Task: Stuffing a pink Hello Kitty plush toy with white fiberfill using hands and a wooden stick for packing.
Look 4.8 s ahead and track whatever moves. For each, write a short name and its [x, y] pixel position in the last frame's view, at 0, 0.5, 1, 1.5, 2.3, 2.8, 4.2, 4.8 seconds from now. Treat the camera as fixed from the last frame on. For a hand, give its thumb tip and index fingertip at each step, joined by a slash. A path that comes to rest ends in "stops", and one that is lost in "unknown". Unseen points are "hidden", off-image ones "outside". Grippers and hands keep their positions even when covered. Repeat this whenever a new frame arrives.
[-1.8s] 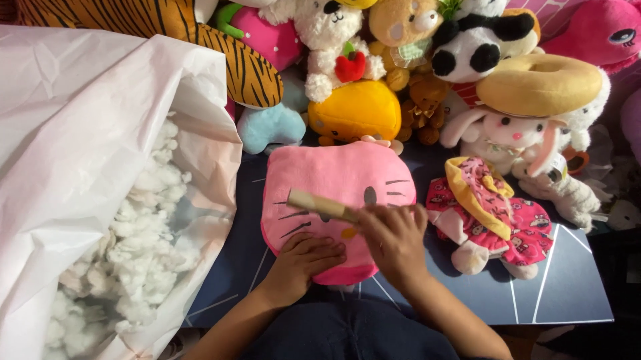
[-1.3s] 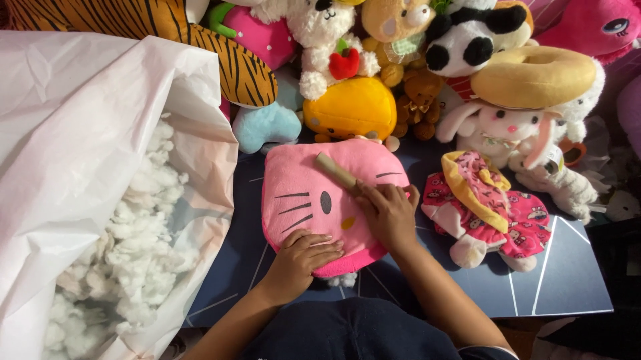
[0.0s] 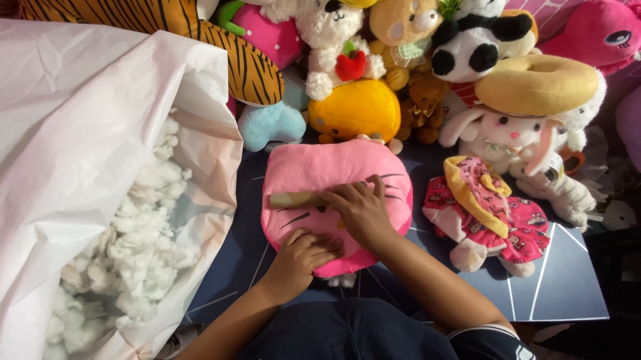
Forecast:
wooden stick: [312, 199] [308, 168] [311, 147] [333, 213] [373, 167] [403, 151] [303, 160] [330, 180]
left hand: [315, 255]/[343, 251] [313, 257]/[341, 250] [310, 260]/[342, 250] [332, 258]/[347, 254] [315, 259]/[348, 251] [312, 260]/[347, 256] [316, 259]/[342, 251] [328, 265]/[343, 258]
right hand: [342, 218]/[323, 193] [326, 166]/[316, 162] [324, 149]/[318, 141] [349, 227]/[345, 212] [377, 183]/[382, 171] [411, 173]/[414, 156] [316, 153]/[307, 153] [348, 195]/[351, 183]

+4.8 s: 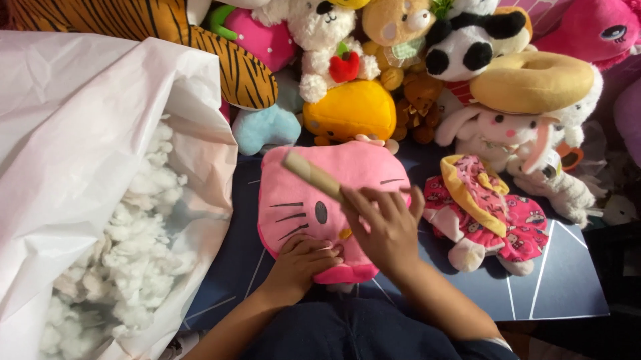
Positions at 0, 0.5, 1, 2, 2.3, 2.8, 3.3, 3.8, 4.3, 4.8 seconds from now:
wooden stick: [325, 184] [354, 184] [378, 168] [306, 186] [300, 175] [297, 149] [327, 216] [355, 182] [377, 167] [417, 185]
left hand: [326, 268]/[341, 261] [317, 261]/[348, 255] [315, 265]/[347, 257] [315, 266]/[343, 257] [312, 268]/[341, 257] [314, 265]/[342, 257] [328, 263]/[345, 259] [315, 265]/[347, 256] [314, 266]/[347, 258] [309, 230]/[335, 206]
right hand: [344, 199]/[346, 187] [359, 201]/[364, 186] [383, 183]/[388, 172] [331, 183]/[317, 178] [322, 167]/[310, 168] [313, 146]/[303, 142] [342, 231]/[340, 220] [360, 198]/[364, 185] [382, 184]/[387, 170] [415, 192]/[421, 176]

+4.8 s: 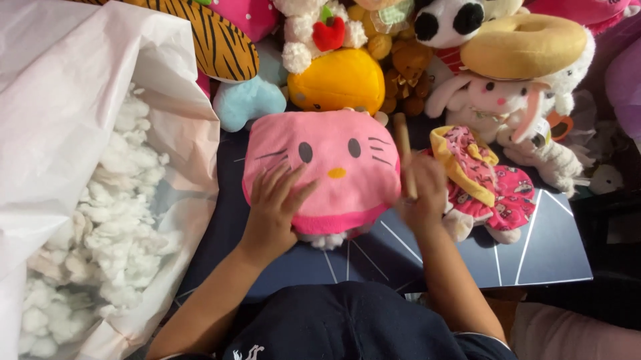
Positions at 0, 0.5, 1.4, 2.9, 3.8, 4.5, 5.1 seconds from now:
pink Hello Kitty plush: [322, 172] [324, 165] [317, 159] [318, 230] [316, 174] [307, 173] [307, 184]
left hand: [296, 206]/[320, 180] [300, 195]/[329, 164] [291, 197]/[294, 193] [304, 209]/[290, 218] [275, 191]/[237, 181] [285, 248]/[254, 240] [278, 233]/[306, 213]
right hand: [403, 164]/[409, 147] [334, 218]/[320, 215] [343, 201]/[337, 193] [324, 251]/[301, 198] [364, 183]/[393, 166] [342, 256]/[361, 244] [311, 263]/[295, 212]

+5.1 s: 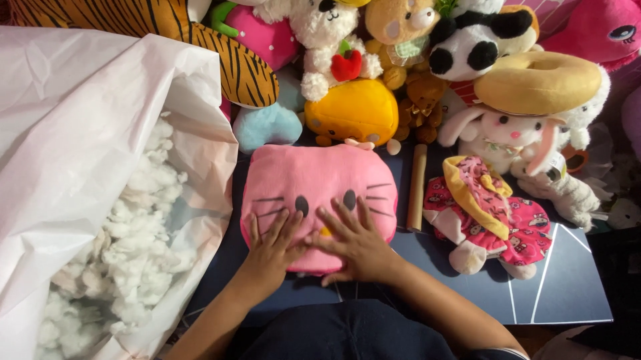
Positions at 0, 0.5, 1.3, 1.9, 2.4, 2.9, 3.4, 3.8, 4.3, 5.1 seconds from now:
left hand: [287, 254]/[316, 235] [291, 277]/[321, 247] [304, 237]/[301, 199] [322, 204]/[296, 165] [310, 182]/[281, 151] [316, 191]/[293, 156] [304, 193]/[272, 161] [312, 181]/[287, 144] [323, 201]/[304, 160] [332, 222]/[294, 161]
right hand: [320, 288]/[307, 236] [314, 221]/[312, 182] [293, 249]/[295, 196] [316, 221]/[343, 169] [354, 182]/[381, 142] [307, 195]/[324, 154] [347, 194]/[370, 163] [348, 182]/[370, 143] [323, 199]/[339, 160] [405, 186]/[416, 151]

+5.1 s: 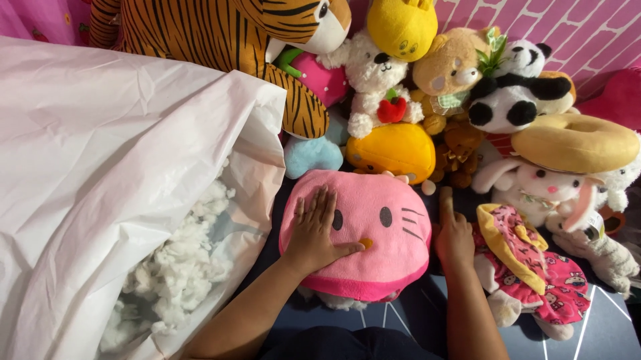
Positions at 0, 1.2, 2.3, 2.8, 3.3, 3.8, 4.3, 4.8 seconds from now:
wooden stick: [447, 218] [384, 191] [389, 200] [371, 209] [386, 198] [370, 212] [384, 200] [372, 212]
left hand: [364, 253]/[334, 190] [366, 257]/[335, 196] [367, 261]/[334, 198] [363, 266]/[331, 197] [367, 261]/[335, 197] [360, 264]/[331, 198] stops
right hand: [434, 227]/[447, 194] [383, 203]/[386, 183] [387, 215]/[390, 195] [371, 225]/[368, 209] [386, 212]/[388, 194] [370, 231]/[368, 215] [383, 214]/[386, 197] [367, 229]/[369, 209]

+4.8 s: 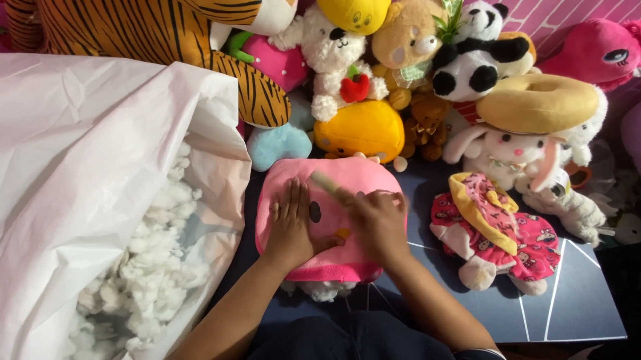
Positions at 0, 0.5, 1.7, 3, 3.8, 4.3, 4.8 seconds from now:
pink Hello Kitty plush: [330, 219] [328, 218] [346, 227] [351, 229] stops
wooden stick: [344, 196] [372, 177] [333, 166] [363, 188] stops
donut plush: [537, 103] [537, 103] [537, 103] [540, 105] outside [569, 66] [567, 69]
left hand: [343, 250]/[305, 186] [344, 245]/[307, 185] [353, 248]/[342, 250] [356, 246]/[344, 212] stops
right hand: [344, 213]/[343, 192] [374, 188]/[375, 170] [339, 177]/[335, 164] [565, 138]/[550, 87] outside [590, 104]/[604, 88] [547, 174]/[566, 162]

